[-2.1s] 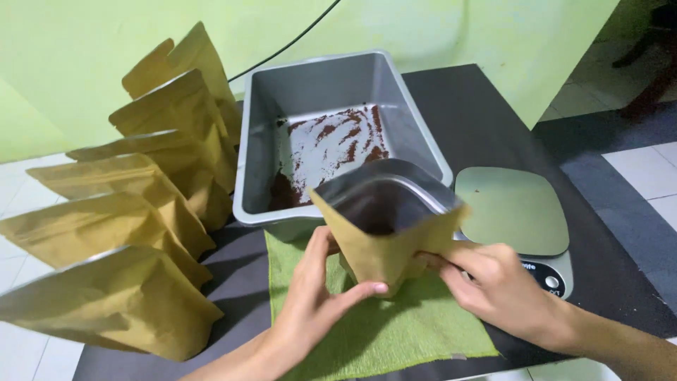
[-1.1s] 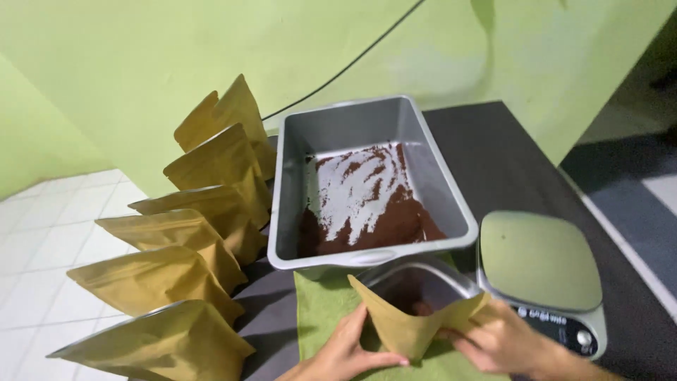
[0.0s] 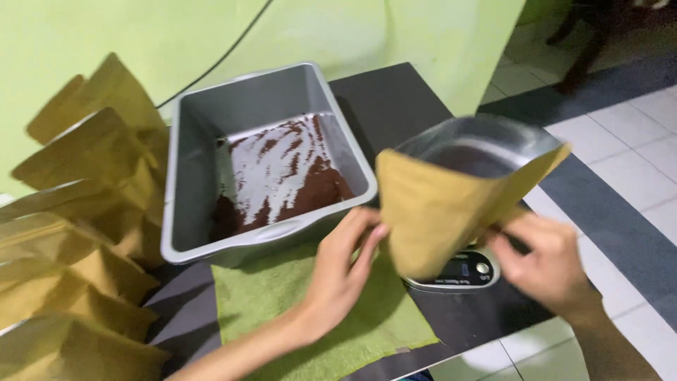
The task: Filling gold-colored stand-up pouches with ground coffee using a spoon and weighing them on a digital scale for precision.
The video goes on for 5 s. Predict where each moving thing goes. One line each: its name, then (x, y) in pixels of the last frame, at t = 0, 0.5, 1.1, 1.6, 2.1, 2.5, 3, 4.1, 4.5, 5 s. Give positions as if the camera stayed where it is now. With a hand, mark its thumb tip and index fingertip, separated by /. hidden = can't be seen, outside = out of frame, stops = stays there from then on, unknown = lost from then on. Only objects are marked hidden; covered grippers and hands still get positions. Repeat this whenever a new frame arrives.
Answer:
gold stand-up pouch: (455, 201) (464, 144) (458, 146) (458, 146) (458, 146) (474, 128) (197, 98) (165, 121) (158, 117) (156, 114)
white plastic spoon: hidden hidden hidden hidden hidden hidden hidden hidden (277, 180) (278, 220)
left hand: (383, 230)/(387, 235) (418, 192)/(401, 160) (338, 348)/(324, 331) (320, 335)/(319, 336) (339, 341)/(340, 304) (284, 221)/(278, 180) (266, 156)/(144, 93) (202, 136)/(118, 116) (197, 130)/(113, 114) (195, 129)/(116, 112)
right hand: (485, 234)/(480, 228) (490, 186)/(495, 178) (552, 218)/(548, 207) (549, 218)/(538, 209) (505, 200)/(508, 178) (508, 157)/(509, 173) (249, 139)/(260, 149) (336, 222)/(331, 226) (302, 164)/(305, 168) (289, 207)/(286, 212)

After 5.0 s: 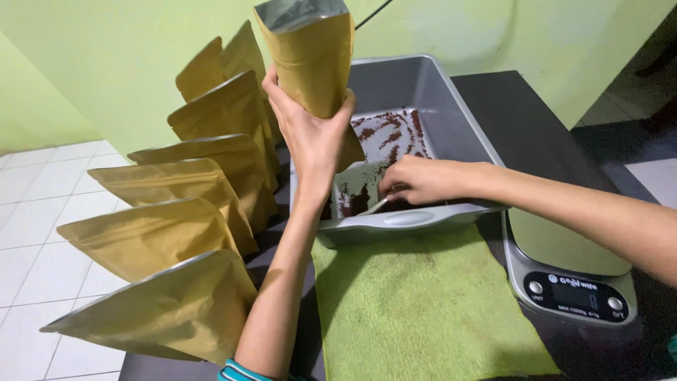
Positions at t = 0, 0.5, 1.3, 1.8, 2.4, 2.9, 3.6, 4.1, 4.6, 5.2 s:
gold stand-up pouch: (314, 74) (330, 79) (335, 82) (349, 93) (370, 110) (353, 76) (497, 233) (471, 249) (461, 263) (630, 158)
white plastic spoon: (379, 204) (410, 197) (389, 192) (449, 130) (410, 61) (477, 197) (515, 189) stops
left hand: (349, 95)/(281, 66) (359, 109)/(297, 75) (361, 116)/(305, 77) (371, 127)/(323, 84) (387, 145)/(349, 100) (385, 117)/(330, 70) (551, 304)/(445, 216) (486, 324)/(437, 226) (491, 336)/(450, 254) (662, 225)/(594, 150)
right hand: (391, 194)/(385, 198) (433, 186)/(418, 186) (418, 182)/(408, 190) (486, 127)/(473, 126) (450, 58)/(429, 47) (500, 186)/(485, 181) (545, 281)/(561, 284) (518, 295)/(529, 299) (502, 308)/(494, 305) (657, 194)/(655, 200)

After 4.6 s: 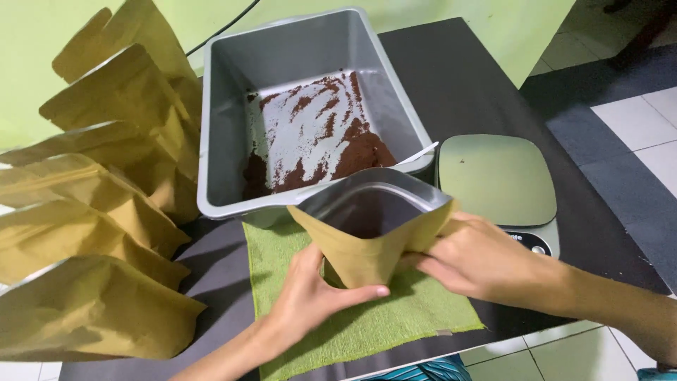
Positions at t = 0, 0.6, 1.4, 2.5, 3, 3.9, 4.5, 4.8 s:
gold stand-up pouch: (372, 228) (529, 104) (537, 106) (532, 173) (357, 240) (365, 253) (349, 254) (345, 255)
left hand: (388, 295)/(359, 220) (545, 170)/(494, 99) (496, 132)/(467, 93) (427, 196)/(435, 203) (306, 295)/(303, 205) (353, 249)/(355, 235) (322, 233)/(323, 229) (320, 234)/(321, 240)
right hand: (416, 266)/(412, 263) (562, 138)/(562, 143) (614, 67)/(548, 73) (555, 198)/(560, 190) (402, 267)/(387, 212) (391, 227)/(390, 228) (409, 216)/(415, 217) (417, 213)/(417, 225)

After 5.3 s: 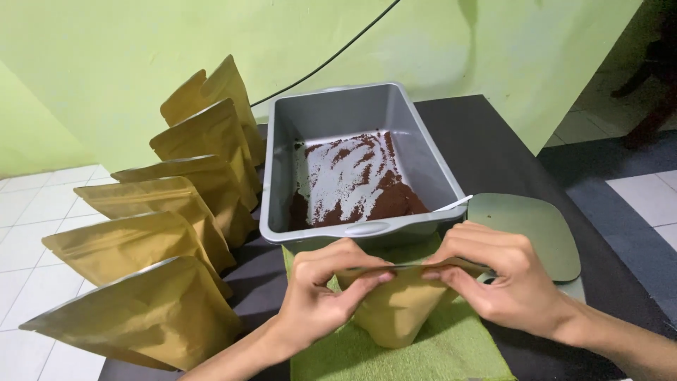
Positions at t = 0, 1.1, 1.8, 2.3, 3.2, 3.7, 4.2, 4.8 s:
gold stand-up pouch: (400, 303) (410, 309) (410, 298) (410, 300) (230, 333) (167, 314) (177, 349) (174, 312)
gold stand-up pouch: (148, 314) (148, 314) (148, 314) (148, 314) (150, 314) (144, 249) (152, 308) (117, 288)
left hand: (388, 274)/(389, 264) (371, 278)/(372, 280) (387, 284)/(374, 285) (374, 281)/(361, 283) (132, 289)/(138, 257) (98, 230)/(143, 212) (137, 276)/(150, 219) (114, 228)/(131, 205)
right hand: (426, 270)/(428, 272) (452, 272)/(460, 273) (443, 277)/(457, 272) (480, 272)/(487, 267) (331, 282)/(282, 287) (251, 262)/(207, 246) (260, 347)/(231, 288) (232, 319)/(228, 303)

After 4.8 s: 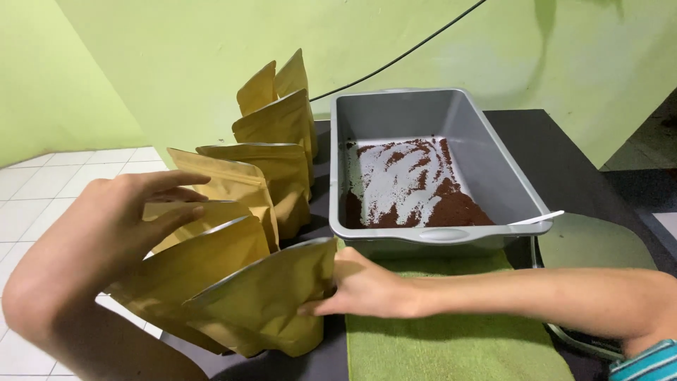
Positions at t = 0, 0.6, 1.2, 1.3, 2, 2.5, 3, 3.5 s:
gold stand-up pouch: (270, 302) (306, 291) stops
gold stand-up pouch: (275, 178) (273, 180) (378, 66) (452, 87) (547, 299) (515, 296) (503, 295) (530, 306)
left hand: (196, 209)/(209, 188) (267, 300)/(254, 196) (335, 317)/(326, 223) (397, 301)/(386, 238) (544, 266)/(515, 260) (542, 260)/(488, 267) (553, 273)/(512, 280) (539, 288)/(508, 290)
right hand: (297, 315)/(291, 298) (272, 167)/(270, 150) (461, 4)/(462, 24) (600, 22)/(588, 34) (579, 279)/(562, 247) (549, 270)/(548, 237) (536, 283)/(538, 274) (583, 296)/(550, 285)

